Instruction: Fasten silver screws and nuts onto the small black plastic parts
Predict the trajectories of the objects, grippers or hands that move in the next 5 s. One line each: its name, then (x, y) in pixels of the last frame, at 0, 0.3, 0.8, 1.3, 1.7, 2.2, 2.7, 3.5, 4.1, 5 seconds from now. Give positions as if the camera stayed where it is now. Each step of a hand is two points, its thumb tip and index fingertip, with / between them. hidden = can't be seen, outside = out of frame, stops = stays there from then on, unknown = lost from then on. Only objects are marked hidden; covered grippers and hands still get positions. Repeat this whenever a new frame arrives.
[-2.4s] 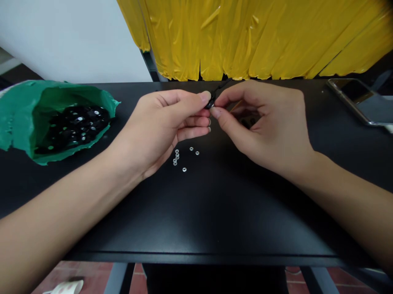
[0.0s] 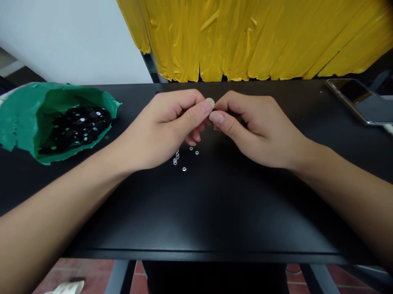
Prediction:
small black plastic lever part with silver screw and nut: (211, 114) (211, 110) (212, 104) (208, 106) (208, 105) (210, 101) (206, 93) (212, 88) (206, 91) (211, 88)
left hand: (219, 104)/(210, 131) (214, 103)/(208, 132) (210, 103)/(209, 113) (203, 99)/(202, 121) (206, 97)/(205, 110) (205, 96)/(206, 108) (200, 81)/(202, 109) (209, 84)/(208, 96) (201, 78)/(205, 105) (203, 85)/(201, 98)
right hand: (208, 121)/(216, 131) (210, 121)/(218, 135) (213, 113)/(225, 134) (210, 114)/(219, 132) (213, 112)/(217, 124) (214, 108)/(205, 110) (208, 105)/(201, 100) (213, 102)/(207, 92) (203, 104)/(205, 97) (207, 104)/(212, 87)

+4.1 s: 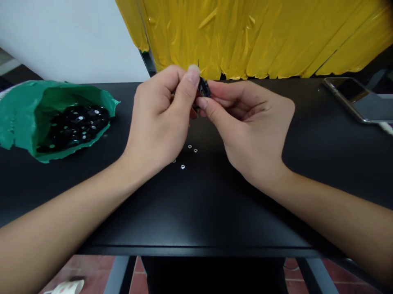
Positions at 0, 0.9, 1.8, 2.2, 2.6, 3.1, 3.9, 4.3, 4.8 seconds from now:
left hand: (198, 76)/(202, 103) (201, 83)/(199, 96) (204, 87)/(201, 93) (197, 77)/(199, 104) (199, 81)/(199, 96) (202, 89)/(200, 92) (199, 81)/(198, 100) stops
right hand: (201, 102)/(202, 95) (205, 102)/(209, 85) (205, 100)/(211, 86) (203, 103)/(206, 91) (204, 102)/(208, 83) stops

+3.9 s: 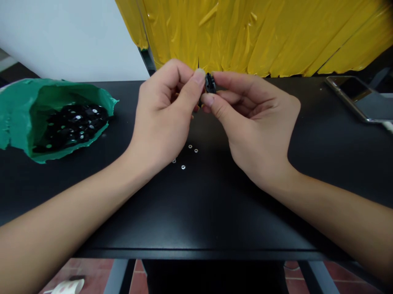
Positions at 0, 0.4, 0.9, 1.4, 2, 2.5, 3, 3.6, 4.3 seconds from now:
small black plastic lever part with silver screw and nut: (209, 84) (208, 84) (210, 83) (210, 85) (213, 79) (213, 80) (213, 79) (215, 77) (214, 81)
left hand: (200, 78)/(199, 98) (199, 78)/(199, 94) (199, 79)/(199, 96) (204, 84)/(206, 92) (202, 74)/(208, 92) (203, 77)/(209, 91) (206, 75)/(215, 90) (204, 70)/(214, 92) (206, 90)/(214, 90)
right hand: (207, 102)/(209, 81) (207, 100)/(210, 81) (208, 101)/(211, 78) (209, 101)/(213, 79) (213, 88)/(209, 77) (211, 89)/(209, 76) (213, 89)/(207, 73) (213, 89)/(210, 73) (212, 93)/(208, 77)

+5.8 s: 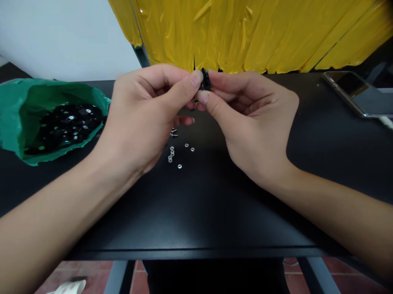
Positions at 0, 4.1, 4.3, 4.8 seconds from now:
small black plastic lever part with silver screw and nut: (205, 81) (207, 100) (202, 105) (210, 111)
left hand: (197, 80)/(204, 94) (210, 109)/(185, 95) (205, 108)/(171, 82) (213, 116)/(186, 93)
right hand: (204, 92)/(193, 74) (231, 112)/(199, 103) (211, 103)/(195, 116) (219, 112)/(212, 114)

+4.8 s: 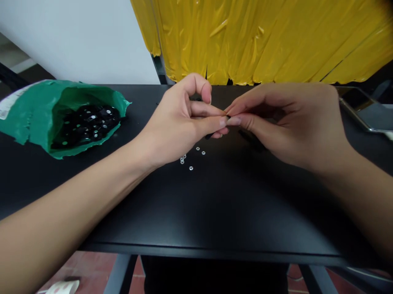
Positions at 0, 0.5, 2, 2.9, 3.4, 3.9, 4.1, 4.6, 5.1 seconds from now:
small black plastic lever part with silver screw and nut: (226, 118) (225, 115) (226, 117) (223, 114) (223, 113) (228, 110) (233, 106) stops
left hand: (227, 123)/(206, 101) (223, 115)/(202, 97) (227, 117)/(207, 102) (222, 115)/(210, 104) (227, 113)/(211, 109) (235, 105)/(220, 120) (230, 95)/(216, 114) (227, 80)/(214, 99) (233, 95)/(228, 118)
right hand: (234, 119)/(227, 120) (242, 115)/(224, 118) (238, 119)/(225, 115) (229, 122)/(217, 116) (220, 124)/(220, 115) (223, 125)/(224, 102) (228, 118)/(231, 96) (225, 123)/(223, 91) (233, 117)/(239, 91)

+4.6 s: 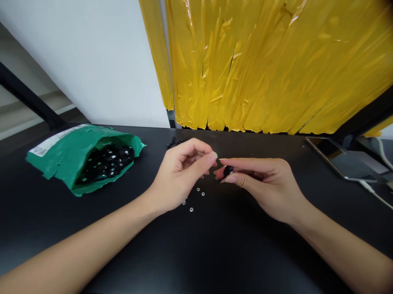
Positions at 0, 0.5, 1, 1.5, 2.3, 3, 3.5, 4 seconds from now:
left hand: (224, 155)/(215, 162) (228, 163)/(226, 175) (229, 168)/(227, 172) (231, 165)/(224, 178) (238, 167)/(229, 181) (227, 168)/(227, 151) (216, 172)/(222, 166) (218, 180)/(224, 169)
right hand: (223, 181)/(221, 162) (228, 183)/(231, 165) (228, 184)/(232, 169) (229, 180)/(235, 174) (231, 179)/(240, 177) (234, 166)/(228, 154) (226, 179)/(219, 163) (235, 180)/(235, 182)

